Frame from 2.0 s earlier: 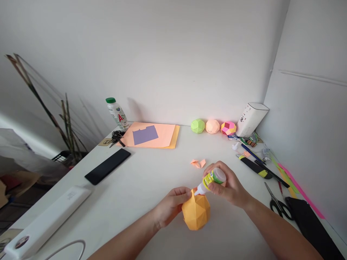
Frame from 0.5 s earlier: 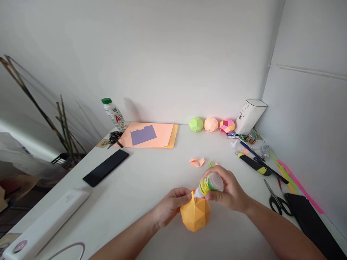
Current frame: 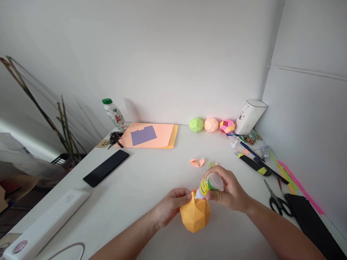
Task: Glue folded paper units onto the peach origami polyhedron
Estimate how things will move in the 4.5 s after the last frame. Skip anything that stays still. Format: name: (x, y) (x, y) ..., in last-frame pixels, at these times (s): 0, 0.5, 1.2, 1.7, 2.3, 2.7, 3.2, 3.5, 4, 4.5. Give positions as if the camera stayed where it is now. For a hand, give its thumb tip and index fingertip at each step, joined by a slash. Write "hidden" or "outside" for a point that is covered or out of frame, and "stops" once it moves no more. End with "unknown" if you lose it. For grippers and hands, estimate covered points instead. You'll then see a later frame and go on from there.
peach-orange origami polyhedron: (195, 214) (195, 211) (194, 210) (192, 210) (192, 207) (195, 212) (191, 210) (191, 210) (191, 212) (191, 213)
clear glue bottle with yellow-green label: (209, 185) (207, 175) (210, 167) (213, 155) (229, 143) (230, 149) (231, 149) (230, 149) (229, 148) (234, 149)
left hand: (193, 195)/(194, 201) (193, 193)/(193, 200) (191, 191)/(191, 198) (189, 190)/(188, 197) (188, 192)/(188, 196) (188, 197)/(188, 201) (187, 196)/(188, 202) (187, 197)/(190, 202) (188, 201)/(188, 208) (188, 199)/(190, 205)
right hand: (204, 197)/(208, 185) (206, 172)/(212, 172) (214, 159)/(214, 164) (219, 147)/(221, 163) (222, 148)/(227, 142) (223, 152)/(230, 147) (228, 153)/(234, 143) (227, 150)/(233, 143) (227, 154)/(233, 147) (195, 192)/(195, 196)

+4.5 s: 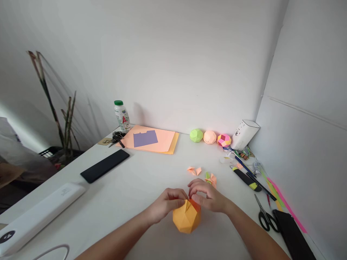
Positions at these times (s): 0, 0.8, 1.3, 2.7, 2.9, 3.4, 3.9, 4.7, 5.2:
clear glue bottle with yellow-green label: (230, 160) (228, 162) (224, 160) (222, 157) stops
right hand: (192, 197)/(191, 201) (223, 161)/(224, 155) (220, 162)/(221, 159) (190, 206)/(190, 208) (191, 206)/(193, 209) stops

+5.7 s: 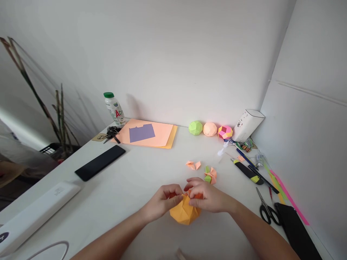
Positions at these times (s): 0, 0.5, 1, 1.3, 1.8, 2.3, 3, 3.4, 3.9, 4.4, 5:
peach-orange origami polyhedron: (185, 209) (185, 211) (186, 211) (185, 211) (185, 210) (185, 210) (187, 210) (188, 209) (187, 210) (188, 215) (188, 216)
left hand: (185, 195)/(180, 203) (185, 195)/(181, 204) (184, 194)/(180, 204) (184, 194)/(179, 203) (183, 193)/(178, 203) (183, 194)/(177, 204) (184, 199)/(178, 208) (186, 199)/(179, 210) (187, 206)/(176, 211) (188, 199)/(179, 213) (189, 221)/(187, 224)
right hand: (189, 203)/(192, 209) (190, 207)/(190, 209) (189, 206)/(192, 205) (190, 205)/(194, 203) (190, 204)/(197, 203) (189, 204)/(196, 203) (188, 203)/(192, 203) (187, 203)/(190, 204) (191, 179)/(188, 188) (198, 166)/(195, 175) (196, 168)/(195, 177)

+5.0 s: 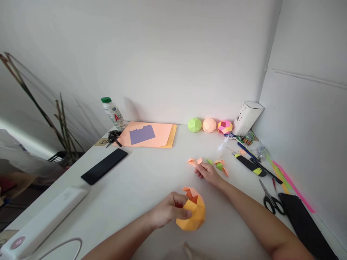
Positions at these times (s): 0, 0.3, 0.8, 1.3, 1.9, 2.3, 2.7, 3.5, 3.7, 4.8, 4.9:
peach-orange origami polyhedron: (191, 211) (191, 216) (193, 218) (201, 216) (202, 207) (178, 176) (179, 176) (186, 172) (187, 172) (191, 188) (190, 186)
left hand: (192, 215)/(191, 218) (193, 205)/(184, 216) (190, 193)/(185, 216) (186, 210)/(194, 205) (194, 224)/(199, 212) (180, 188)/(183, 192) (180, 186)/(184, 189) unknown
right hand: (197, 165)/(197, 173) (197, 165)/(197, 173) (197, 166)/(197, 174) (197, 166)/(197, 174) (196, 166)/(196, 174) (202, 160)/(197, 164) (197, 183)/(188, 176) (198, 172)/(192, 167) (198, 171)/(192, 172) (199, 179)/(195, 183) (199, 178)/(195, 183)

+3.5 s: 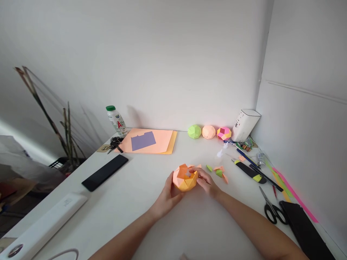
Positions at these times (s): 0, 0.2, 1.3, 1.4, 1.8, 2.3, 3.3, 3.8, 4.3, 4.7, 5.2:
peach-orange origami polyhedron: (185, 178) (186, 178) (190, 194) (189, 193) (189, 193) (188, 192) (188, 193) (187, 189) (187, 194) (188, 211) (188, 211)
clear glue bottle with yellow-green label: (221, 152) (221, 152) (221, 152) (221, 152) (221, 152) (221, 152) (221, 152) (221, 152) (221, 152) (221, 154) (205, 167)
right hand: (197, 179)/(191, 173) (197, 178)/(192, 178) (198, 186)/(194, 190) (198, 185)/(194, 190) (198, 183)/(196, 188) (197, 184)/(197, 189) (197, 184)/(198, 190) (197, 184)/(196, 189) (200, 174)/(202, 180) (216, 158)/(219, 152) (204, 177)/(206, 160)

